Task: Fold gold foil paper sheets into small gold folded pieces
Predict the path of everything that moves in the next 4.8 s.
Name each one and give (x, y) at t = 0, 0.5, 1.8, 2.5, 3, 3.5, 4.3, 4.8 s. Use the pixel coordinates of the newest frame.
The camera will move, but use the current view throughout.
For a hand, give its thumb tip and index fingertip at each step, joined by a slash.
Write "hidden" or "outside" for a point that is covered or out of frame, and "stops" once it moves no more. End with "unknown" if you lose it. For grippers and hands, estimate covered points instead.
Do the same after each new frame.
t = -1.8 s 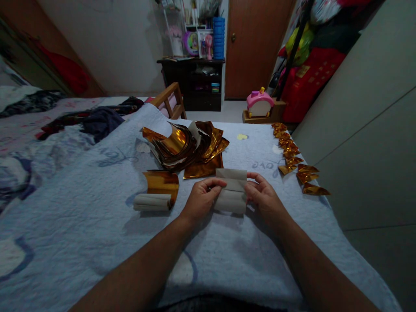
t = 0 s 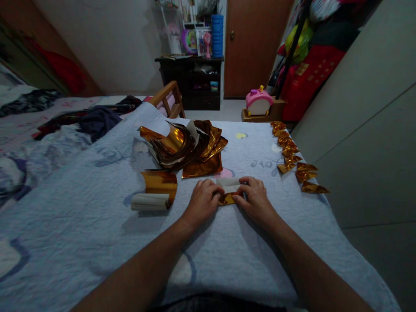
gold foil sheet with white backing: (228, 192) (227, 191) (232, 191) (227, 183) (228, 183) (229, 184) stops
left hand: (218, 194)/(225, 195) (223, 197)/(223, 192) (227, 190)/(226, 192) (221, 184)/(212, 183) (222, 185)/(221, 183) (228, 192)/(224, 193) stops
right hand: (235, 196)/(235, 197) (236, 195)/(238, 191) (242, 192)/(240, 192) (237, 189)/(246, 181) (237, 191)/(239, 184) (239, 188)/(242, 190) (241, 187)/(244, 190) (240, 187)/(244, 179)

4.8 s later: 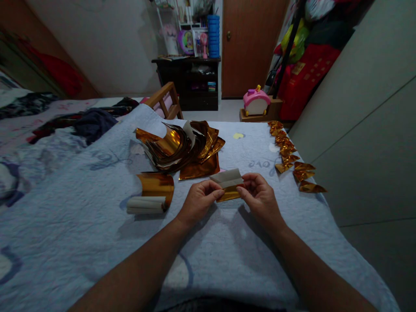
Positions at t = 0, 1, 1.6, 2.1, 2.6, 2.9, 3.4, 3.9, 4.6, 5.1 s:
left hand: (225, 192)/(221, 194) (225, 191)/(221, 194) (226, 192)/(221, 194) (224, 191)/(216, 176) (228, 198)/(215, 169) (228, 197)/(216, 170) (221, 187)/(218, 178) (221, 193)/(222, 193) (229, 207)/(236, 204) (222, 212)/(226, 206)
right hand: (237, 187)/(241, 180) (237, 188)/(239, 193) (239, 188)/(240, 193) (238, 183)/(240, 189) (238, 182)/(240, 187) (237, 182)/(240, 188) (237, 184)/(240, 190) (238, 187)/(239, 184) (239, 189)/(237, 191) (227, 196)/(237, 191)

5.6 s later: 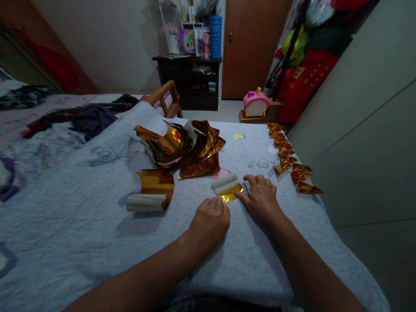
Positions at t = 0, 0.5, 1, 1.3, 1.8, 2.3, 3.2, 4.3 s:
left hand: (220, 212)/(223, 212) (222, 205)/(223, 209) (225, 198)/(222, 189) (226, 186)/(217, 175) (217, 182)/(212, 171) (221, 185)/(218, 174) (225, 197)/(226, 202) (225, 197)/(223, 203)
right hand: (238, 191)/(243, 180) (240, 184)/(242, 183) (241, 183)/(244, 187) (236, 185)/(242, 186) (239, 201)/(227, 182) (229, 200)/(226, 203) (237, 200)/(230, 199) (233, 196)/(233, 201)

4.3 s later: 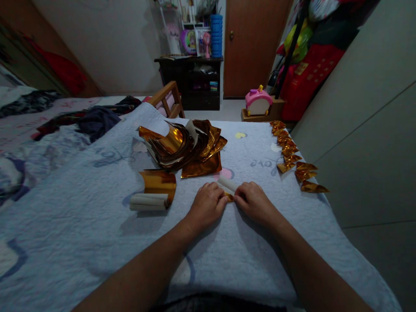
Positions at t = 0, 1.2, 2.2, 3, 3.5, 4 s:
left hand: (227, 197)/(225, 203) (225, 197)/(223, 202) (226, 197)/(224, 199) (225, 198)/(224, 199) (225, 198)/(225, 187) (229, 192)/(212, 168)
right hand: (236, 195)/(236, 200) (235, 194)/(236, 198) (230, 196)/(236, 196) (241, 192)/(239, 184) (233, 193)/(234, 191) (235, 188)/(239, 190)

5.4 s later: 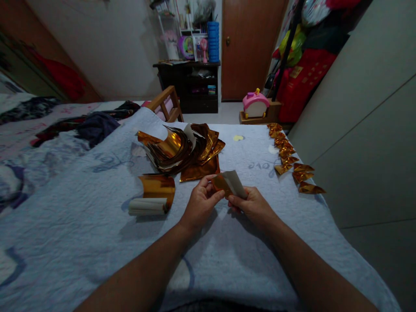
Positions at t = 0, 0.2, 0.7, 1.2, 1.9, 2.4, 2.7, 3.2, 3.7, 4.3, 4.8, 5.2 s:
gold foil sheet with white backing: (229, 185) (228, 184) (232, 197) (229, 214) (227, 213) stops
left hand: (227, 191)/(220, 178) (224, 188)/(214, 177) (227, 194)/(228, 185) (228, 200)/(230, 199) (225, 201)/(228, 201) stops
right hand: (226, 198)/(229, 202) (227, 198)/(229, 203) (243, 184)/(235, 183) (233, 197)/(233, 199) (233, 198)/(231, 201) (233, 202)/(228, 204) (234, 203)/(229, 206) (233, 199)/(230, 201) (229, 201)/(228, 204) (231, 203)/(229, 208) stops

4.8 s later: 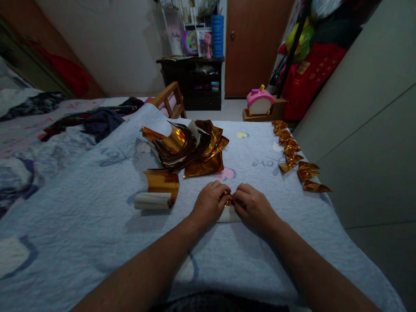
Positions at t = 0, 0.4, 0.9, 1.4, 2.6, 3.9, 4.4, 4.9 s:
right hand: (235, 200)/(232, 204) (235, 201)/(232, 205) (235, 202)/(231, 206) (234, 203)/(231, 208) (235, 205)/(231, 209) (235, 196)/(233, 185) (235, 194)/(232, 183) (231, 191)/(231, 181)

